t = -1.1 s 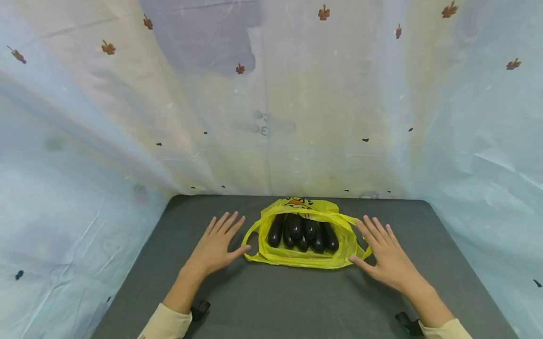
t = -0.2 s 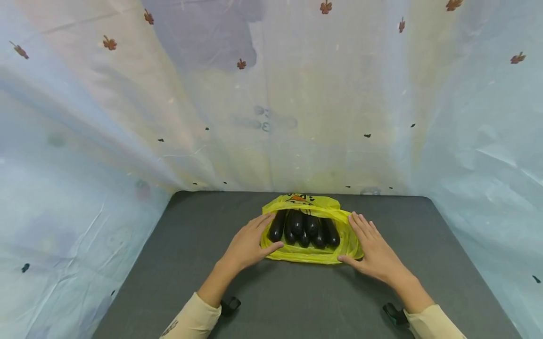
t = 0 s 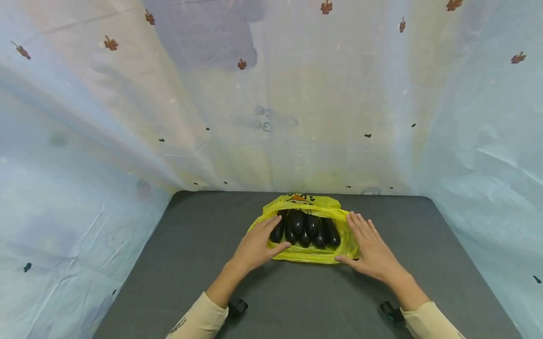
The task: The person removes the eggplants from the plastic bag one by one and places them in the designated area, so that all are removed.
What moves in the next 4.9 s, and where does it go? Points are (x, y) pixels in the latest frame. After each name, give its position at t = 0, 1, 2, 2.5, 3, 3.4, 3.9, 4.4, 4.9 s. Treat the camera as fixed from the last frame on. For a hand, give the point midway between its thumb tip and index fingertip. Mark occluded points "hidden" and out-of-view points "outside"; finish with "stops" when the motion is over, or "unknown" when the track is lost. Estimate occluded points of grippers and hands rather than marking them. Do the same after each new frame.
dark purple eggplant: (296, 222) (296, 222) (296, 222) (294, 223) (291, 223) (285, 226) (278, 230) (270, 232) (257, 231)
left hand: (282, 231) (295, 224) (298, 223) (295, 224) (289, 227) (280, 231) (271, 239) (262, 242) (248, 242)

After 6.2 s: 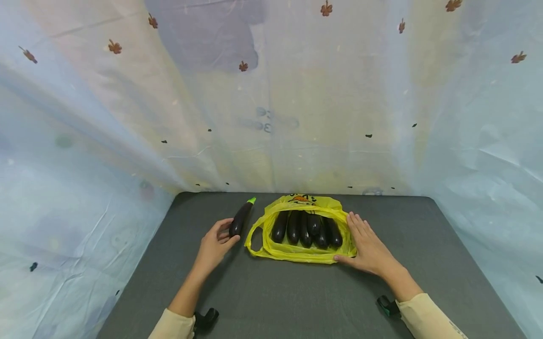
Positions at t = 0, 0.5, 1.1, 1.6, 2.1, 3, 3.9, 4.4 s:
left hand: (232, 230) (237, 229) (240, 231) (240, 234) (239, 235) (243, 229) (278, 229) (292, 227)

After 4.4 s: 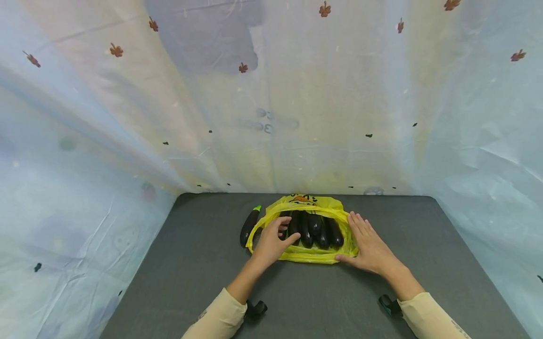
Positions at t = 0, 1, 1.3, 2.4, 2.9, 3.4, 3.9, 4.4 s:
dark purple eggplant: (316, 224) (316, 224) (316, 224) (314, 224) (311, 224) (306, 225) (303, 228) (299, 230)
left hand: (293, 227) (310, 227) (311, 227) (311, 225) (307, 226) (300, 229) (295, 236) (288, 239)

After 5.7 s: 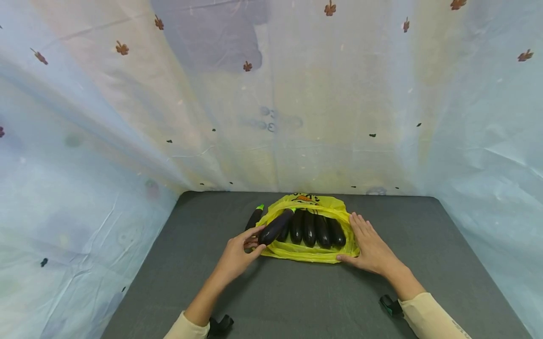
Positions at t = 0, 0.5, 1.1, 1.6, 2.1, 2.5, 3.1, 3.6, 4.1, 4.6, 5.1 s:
dark purple eggplant: (276, 227) (266, 225) (252, 213) (242, 212) (238, 214) (240, 216) (241, 217) (242, 219) stops
left hand: (261, 238) (250, 237) (237, 228) (228, 225) (226, 225) (228, 227) (230, 227) stops

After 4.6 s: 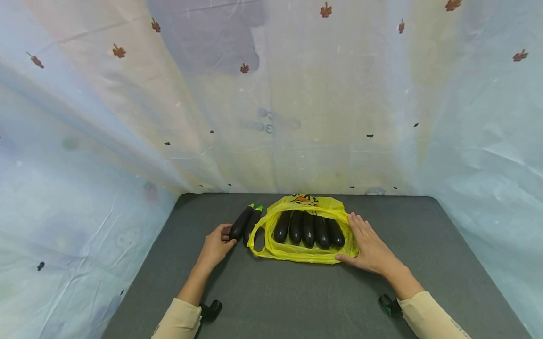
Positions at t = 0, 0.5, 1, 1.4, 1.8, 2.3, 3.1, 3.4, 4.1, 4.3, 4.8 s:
left hand: (230, 234) (228, 233) (234, 229) (246, 227) (258, 229) (268, 231) (273, 230) (275, 231) (278, 232) stops

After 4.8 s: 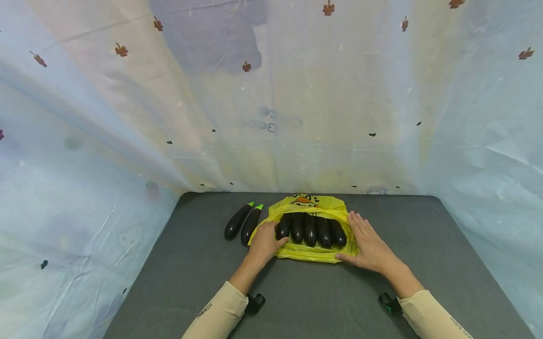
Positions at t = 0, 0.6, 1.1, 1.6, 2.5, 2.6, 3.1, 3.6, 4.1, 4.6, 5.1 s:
dark purple eggplant: (283, 227) (282, 226) (278, 228) (269, 230) (253, 228) (251, 227) (242, 217) (230, 213) (223, 213) (224, 215) (228, 218)
left hand: (281, 233) (278, 231) (270, 234) (260, 238) (244, 236) (242, 236) (230, 228) (219, 224) (213, 223) (214, 224) (217, 227)

